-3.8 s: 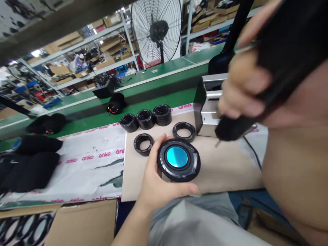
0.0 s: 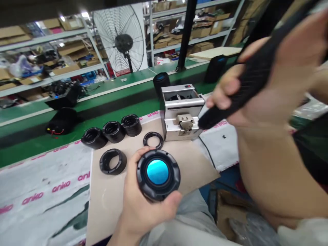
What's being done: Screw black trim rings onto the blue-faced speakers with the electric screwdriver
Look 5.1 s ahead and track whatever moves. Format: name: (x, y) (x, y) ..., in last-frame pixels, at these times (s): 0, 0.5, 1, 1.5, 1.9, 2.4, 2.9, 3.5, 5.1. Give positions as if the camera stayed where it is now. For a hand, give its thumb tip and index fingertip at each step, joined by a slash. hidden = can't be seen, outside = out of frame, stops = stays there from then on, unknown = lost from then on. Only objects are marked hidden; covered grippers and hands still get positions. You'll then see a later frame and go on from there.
black electric screwdriver: (251, 79) (223, 58) (216, 58) (206, 59) (195, 58) (217, 62) (225, 65) (223, 65) hidden
blue-faced black speaker: (158, 174) (171, 161) (170, 162) (170, 161) (171, 161) (170, 160) (168, 160) stops
black trim ring: (158, 174) (171, 161) (170, 162) (170, 161) (171, 161) (170, 160) (168, 160) stops
left hand: (180, 187)/(149, 150) (196, 175)/(163, 141) (194, 175)/(161, 140) (192, 175)/(162, 141) (194, 174)/(161, 140) (194, 173)/(162, 138) (188, 174)/(159, 139) (186, 174)/(158, 140) (188, 174)/(162, 142)

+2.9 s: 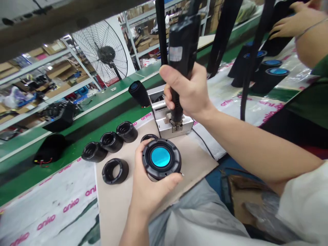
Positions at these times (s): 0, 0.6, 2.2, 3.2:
left hand: (179, 169)/(150, 142) (178, 170)/(150, 142) (179, 169)/(153, 143) (181, 171)/(144, 136)

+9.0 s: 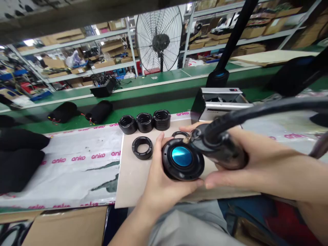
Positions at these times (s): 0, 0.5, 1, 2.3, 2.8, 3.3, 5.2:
black electric screwdriver: (220, 145) (210, 146) (203, 144) (320, 53) (321, 46) hidden hidden
blue-faced black speaker: (182, 159) (182, 158) (181, 155) (194, 152) (196, 152) (197, 152) (196, 147)
black trim ring: (183, 159) (182, 158) (181, 155) (201, 149) (201, 149) (200, 150) (198, 147)
left hand: (208, 183)/(163, 132) (208, 182)/(165, 133) (218, 190)/(170, 133) (222, 162)/(190, 131) (227, 166)/(191, 131) (227, 168)/(191, 132) (234, 176)/(193, 133)
right hand: (198, 178)/(182, 132) (190, 170)/(195, 148) (188, 167)/(184, 142) (257, 65)/(264, 82) unknown

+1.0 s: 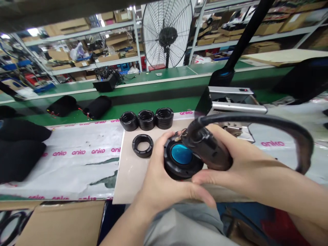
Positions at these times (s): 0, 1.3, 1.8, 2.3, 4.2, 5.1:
black electric screwdriver: (208, 147) outside outside hidden hidden hidden
blue-faced black speaker: (182, 156) (197, 155) (199, 155) (200, 154) (199, 149) (201, 151)
black trim ring: (183, 157) (205, 152) (205, 153) (204, 153) (202, 149) (203, 151)
left hand: (222, 197)/(172, 133) (227, 168)/(194, 132) (232, 172)/(195, 132) (232, 174)/(195, 133) (240, 184)/(197, 134) (235, 184)/(201, 132)
right hand: (190, 170)/(187, 143) (280, 62)/(284, 83) unknown

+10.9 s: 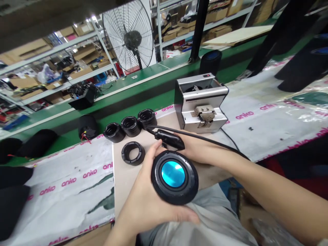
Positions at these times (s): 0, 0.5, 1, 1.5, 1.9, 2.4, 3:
black electric screwdriver: (169, 139) (209, 120) (201, 126) (192, 133) (193, 138) (194, 155) (182, 149)
blue-faced black speaker: (174, 176) (174, 161) (172, 158) (173, 158) (173, 158) (168, 166) (170, 167)
black trim ring: hidden (179, 125) (177, 140) (173, 158) (174, 158) (169, 164) (171, 166)
left hand: (201, 224)/(158, 140) (193, 177)/(162, 140) (196, 178)/(161, 140) (205, 184)/(161, 138) (201, 183)/(161, 141) (204, 189)/(165, 138) (203, 188)/(164, 142)
right hand: (171, 151)/(166, 137) (185, 137)/(191, 122) unknown

